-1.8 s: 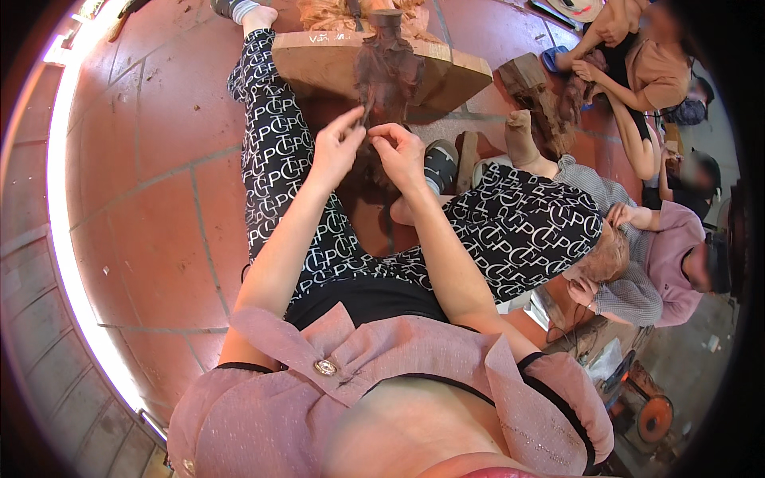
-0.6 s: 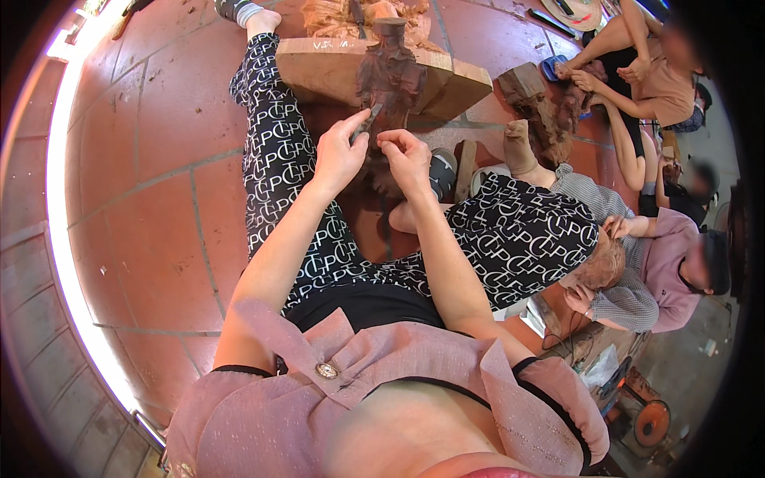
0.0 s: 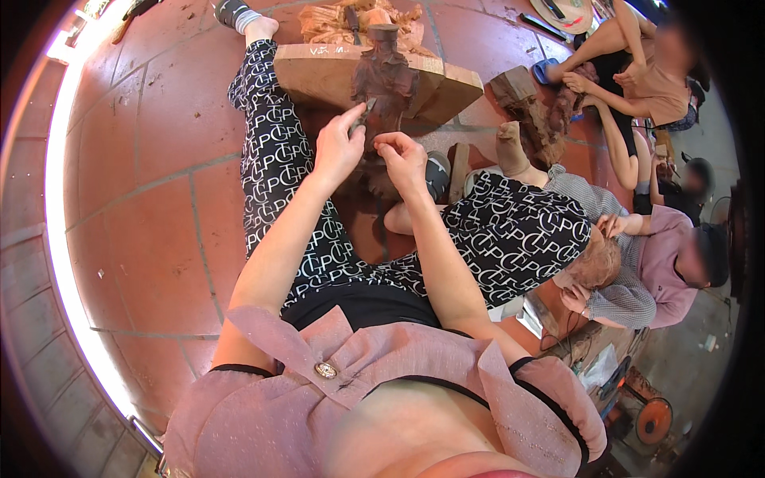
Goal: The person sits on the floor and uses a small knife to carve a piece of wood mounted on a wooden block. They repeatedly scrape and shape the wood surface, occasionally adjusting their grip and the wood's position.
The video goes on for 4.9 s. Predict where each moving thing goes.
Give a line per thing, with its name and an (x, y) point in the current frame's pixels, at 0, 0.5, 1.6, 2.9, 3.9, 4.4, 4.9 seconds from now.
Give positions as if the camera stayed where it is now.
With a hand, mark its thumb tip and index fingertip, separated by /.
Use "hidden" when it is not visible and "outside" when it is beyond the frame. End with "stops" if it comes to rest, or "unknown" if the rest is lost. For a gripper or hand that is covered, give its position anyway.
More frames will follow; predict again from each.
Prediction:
flat metal carving knife: (363, 115) (368, 122) (351, 194) (425, 98) (361, 150) (385, 176) (381, 161)
left hand: (358, 132)/(359, 109) (362, 131)/(366, 109) (355, 180)/(353, 155) (370, 187)/(374, 176) (361, 146)/(362, 151) (388, 174)/(386, 191) (382, 157)/(380, 175)
right hand: (382, 144)/(378, 140) (385, 142)/(382, 137) (373, 167)/(363, 157) (396, 105)/(400, 104) (383, 151)/(383, 147) (371, 154)/(372, 144) (368, 140)/(382, 130)

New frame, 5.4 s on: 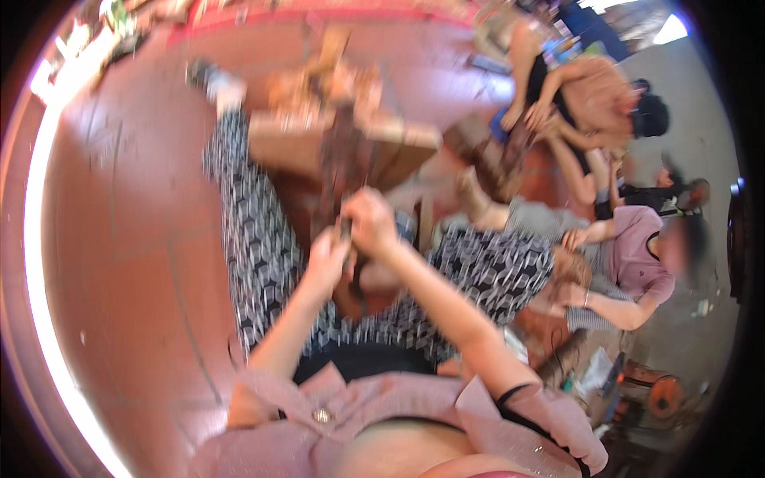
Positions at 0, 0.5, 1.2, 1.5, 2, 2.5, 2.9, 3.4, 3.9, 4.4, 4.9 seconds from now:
flat metal carving knife: (345, 233) (339, 218) (339, 196) (335, 205) (342, 224) (341, 193) (340, 194) (343, 187) (347, 185) (343, 191) (343, 184)
left hand: (346, 234)/(348, 240) (338, 231)/(344, 234) (334, 213)/(343, 216) (330, 213)/(340, 216) (340, 242)/(352, 246) (339, 213)/(333, 189) (340, 215)/(338, 189) (343, 206)/(341, 178) (344, 206)/(342, 179) (344, 211)/(340, 184) (342, 206)/(339, 177)
right hand: (343, 219)/(346, 213) (347, 214)/(346, 207) (348, 199)/(345, 187) (348, 198)/(345, 188) (356, 212)/(353, 219) (346, 190)/(342, 199) (343, 190)/(345, 199) (346, 182)/(348, 190) stops

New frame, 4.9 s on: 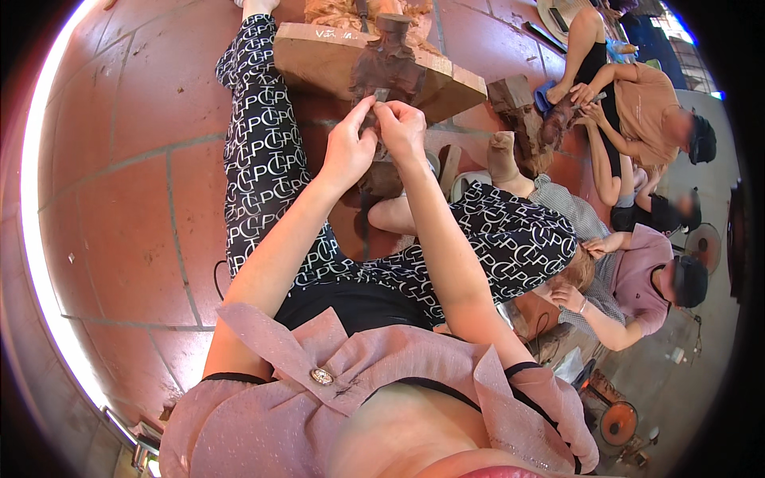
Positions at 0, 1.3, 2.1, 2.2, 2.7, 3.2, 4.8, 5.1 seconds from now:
flat metal carving knife: (374, 110) (360, 129) (362, 122) (359, 130) (362, 152) (351, 165) (355, 114) (356, 138)
left hand: (369, 133)/(371, 102) (354, 145)/(358, 117) (353, 143)/(358, 114) (350, 149)/(356, 119) (356, 170)/(358, 141) (346, 183)/(346, 159) (345, 132)/(353, 105) (348, 154)/(353, 129)
right hand: (380, 107)/(377, 120) (364, 123)/(360, 136) (364, 120)/(360, 132) (361, 127)/(359, 139) (363, 149)/(362, 163) (357, 164)/(356, 174) (354, 117)/(355, 130) (355, 138)/(355, 150)

